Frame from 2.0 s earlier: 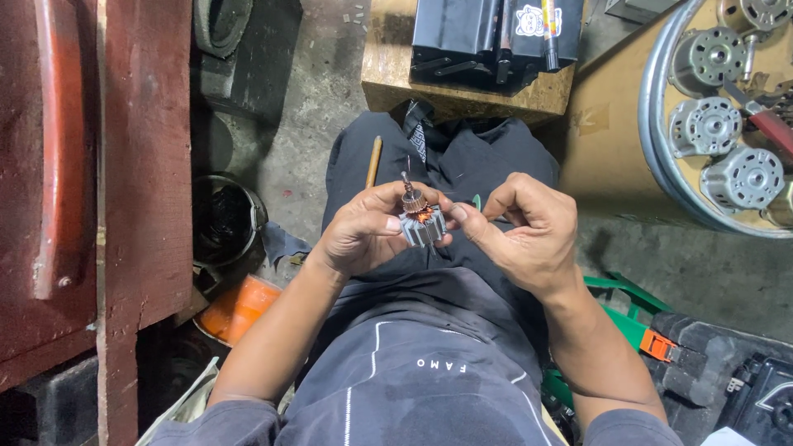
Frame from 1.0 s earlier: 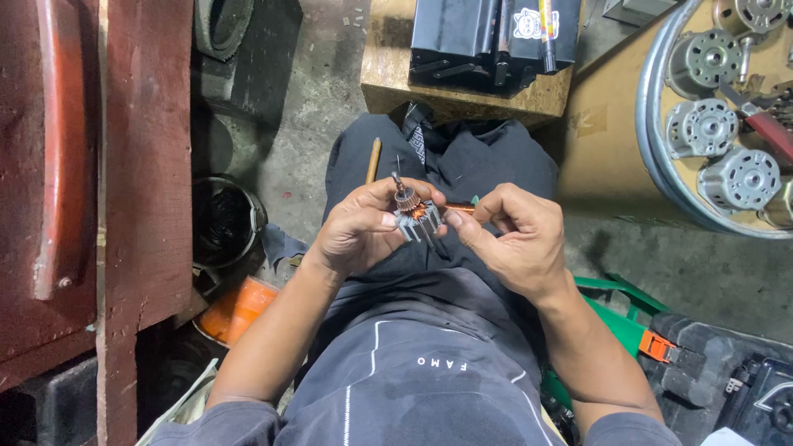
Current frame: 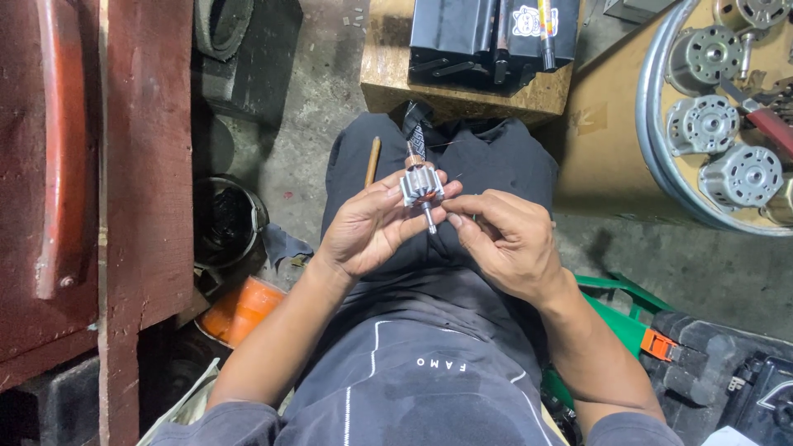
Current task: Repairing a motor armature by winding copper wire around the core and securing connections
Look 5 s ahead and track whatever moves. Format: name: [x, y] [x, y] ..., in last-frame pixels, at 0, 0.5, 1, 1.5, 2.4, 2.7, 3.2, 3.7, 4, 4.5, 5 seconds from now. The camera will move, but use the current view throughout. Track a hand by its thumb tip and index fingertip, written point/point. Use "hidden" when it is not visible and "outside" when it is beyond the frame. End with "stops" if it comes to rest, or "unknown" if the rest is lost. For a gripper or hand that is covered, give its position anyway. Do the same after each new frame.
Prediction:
motor armature: [420, 186] [422, 193] [422, 205] [425, 210] [431, 219] [432, 222] [427, 221] [425, 221] [423, 220] [419, 215] [415, 186]
left hand: [398, 190]/[430, 162] [408, 183]/[417, 182] [421, 190]/[418, 193] [431, 205]/[424, 191] [424, 231]/[435, 187] [418, 231]/[436, 193] [412, 232]/[434, 193] [406, 227]/[430, 192] [402, 226]/[426, 191] [399, 219]/[423, 180] [392, 196]/[417, 156]
right hand: [456, 213]/[444, 208] [453, 206]/[446, 206] [450, 191]/[448, 195] [446, 185]/[461, 181] [450, 191]/[488, 199] [456, 190]/[488, 205] [461, 194]/[488, 208] [460, 196]/[488, 211] [459, 198]/[487, 217] [457, 203]/[481, 223] [460, 219]/[447, 213]

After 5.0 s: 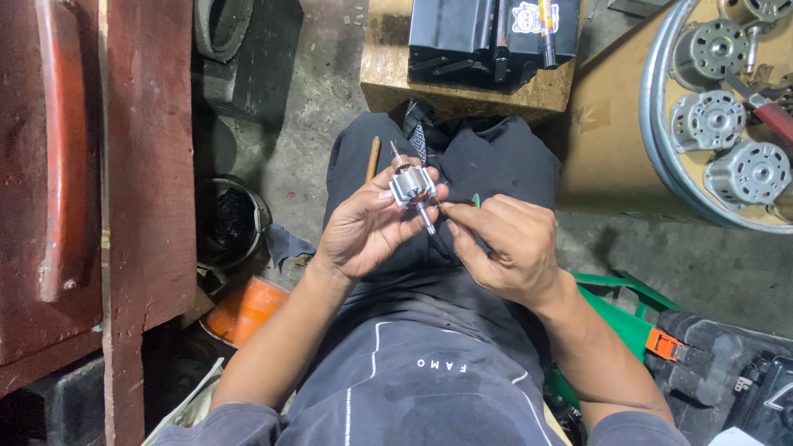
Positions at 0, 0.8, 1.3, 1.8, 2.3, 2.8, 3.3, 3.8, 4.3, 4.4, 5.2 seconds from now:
motor armature: [411, 186] [391, 181] [384, 187] [379, 199] [363, 184] [354, 152] [346, 144] [366, 147] [385, 152] [387, 150] [377, 128]
green spool of copper wire: [468, 203] [468, 203] [468, 203] [468, 203] [468, 203] [468, 203] [449, 206] [451, 241] [552, 282] [579, 281] [686, 213]
T-handle socket wrench: [373, 165] [373, 165] [373, 165] [373, 165] [373, 165] [373, 165] [373, 165] [421, 226] [458, 245] [460, 241] [463, 233]
left hand: [389, 197]/[414, 156] [367, 184]/[396, 146] [358, 194]/[386, 154] [353, 204]/[386, 164] [335, 190]/[367, 148] [325, 167]/[350, 117] [318, 158]/[345, 110] [341, 159]/[366, 111] [360, 164]/[388, 120] [360, 163]/[389, 119] [350, 141]/[373, 95]
right hand: [456, 218]/[443, 212] [494, 192]/[481, 165] [489, 195]/[451, 144] [505, 83]/[497, 72] [486, 73]/[475, 61] [487, 112]/[501, 67] [453, 219]/[451, 200] [461, 253]/[457, 234] [559, 297]/[558, 273] [592, 302]/[590, 275] [658, 226]/[689, 191]

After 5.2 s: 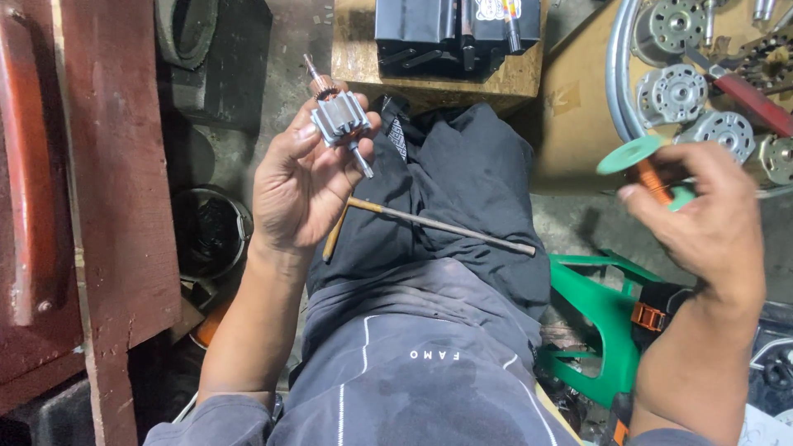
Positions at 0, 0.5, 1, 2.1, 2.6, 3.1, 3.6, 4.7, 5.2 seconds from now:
motor armature: [339, 118] [357, 137] [346, 130] [356, 125] [359, 127] [360, 133] [363, 136] [378, 247] [382, 275]
green spool of copper wire: [649, 177] [557, 269] [620, 220] [704, 324] [619, 277] [688, 193] [761, 152] outside [751, 272]
left hand: [312, 132]/[333, 86] [329, 152]/[346, 106] [316, 146]/[335, 98] [325, 139]/[352, 93] [328, 138]/[354, 93] [330, 145]/[354, 100] [331, 147]/[355, 102] [362, 248]/[379, 230] [363, 292]/[383, 260]
right hand: [633, 197]/[660, 160] [564, 289]/[548, 246] [600, 247]/[607, 182] [710, 335]/[655, 320] [615, 287]/[606, 277] [662, 195]/[683, 173] [723, 158]/[767, 130] outside/[771, 308] [765, 271]/[719, 238]

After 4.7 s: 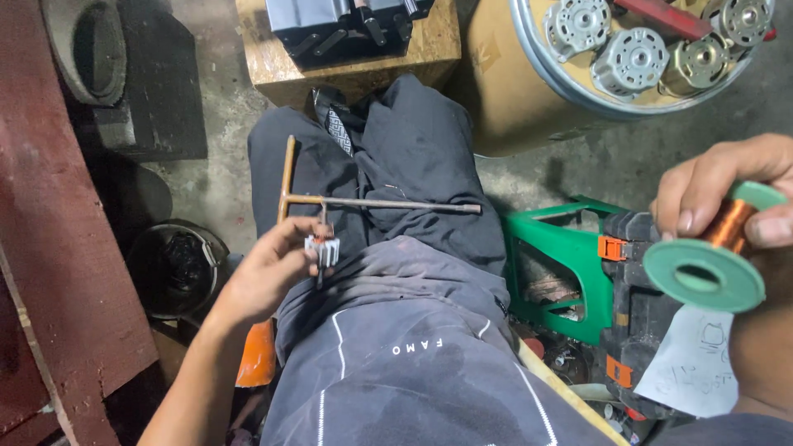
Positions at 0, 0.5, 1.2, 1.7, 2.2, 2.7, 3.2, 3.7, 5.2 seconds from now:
motor armature: [322, 250] [341, 277] [334, 280] stops
green spool of copper wire: [726, 235] [658, 194] [539, 166] [523, 247] [506, 225] [522, 235] [520, 252] [539, 180] [471, 187]
left hand: [314, 255]/[328, 233] [331, 297]/[345, 262] [485, 281]/[497, 201] [484, 205]/[486, 220] [482, 196]/[475, 218] [451, 219]/[478, 215] [463, 205]/[469, 200] [465, 218]/[468, 207] [428, 149]/[439, 147]
right hand: [752, 236]/[695, 226] [689, 190]/[641, 168] [569, 158]/[541, 144] [537, 256]/[530, 248] [504, 238]/[505, 219] [535, 223]/[511, 220] [522, 247]/[512, 252] [548, 168]/[533, 171] [477, 182]/[468, 172]

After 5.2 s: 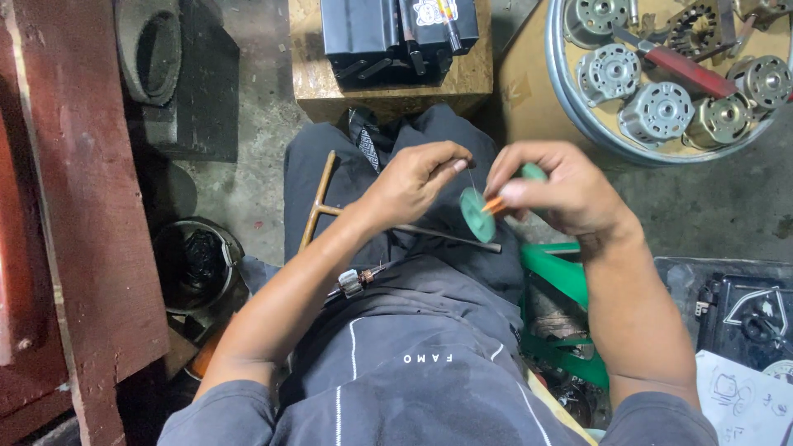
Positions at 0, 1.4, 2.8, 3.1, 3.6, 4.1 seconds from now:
green spool of copper wire: [499, 202] [450, 151] [415, 181] [426, 162] [422, 158] [417, 163]
left hand: [460, 163]/[470, 164] [380, 161]/[389, 139] [388, 184]/[392, 173] [389, 205]/[390, 183] [371, 202]/[380, 189] [393, 180]/[395, 178]
right hand: [506, 197]/[497, 188] [442, 153]/[447, 146] [415, 182]/[403, 165] [421, 160]/[414, 156] [417, 153]/[412, 147] [414, 158]/[412, 153]

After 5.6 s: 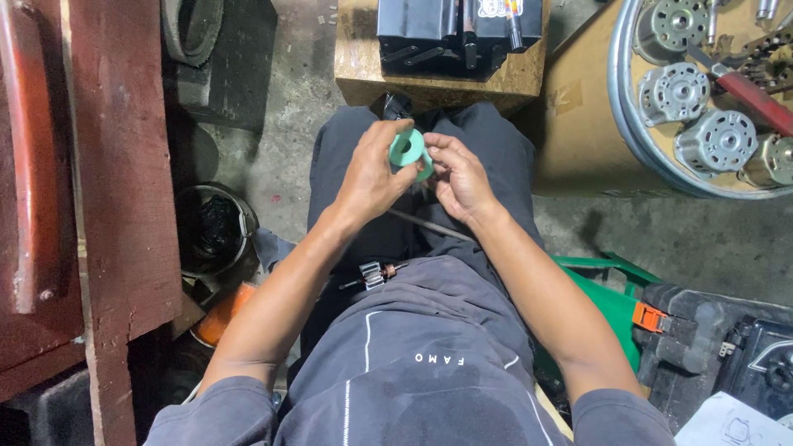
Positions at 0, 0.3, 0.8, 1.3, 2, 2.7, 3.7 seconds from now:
green spool of copper wire: [413, 154] [402, 135] [441, 133] [482, 130] [485, 150] [416, 149] [394, 116]
left hand: [416, 163]/[412, 118] [401, 154]/[408, 102] [446, 148]/[479, 102] [431, 152]/[440, 164] [424, 146]/[427, 145] [417, 159]/[409, 99] [390, 135]/[371, 100]
right hand: [430, 147]/[428, 136] [451, 127]/[463, 107] [433, 148]/[441, 109] [491, 129]/[495, 115] [491, 151]/[500, 141] [424, 147]/[419, 135] [488, 125]/[460, 127]

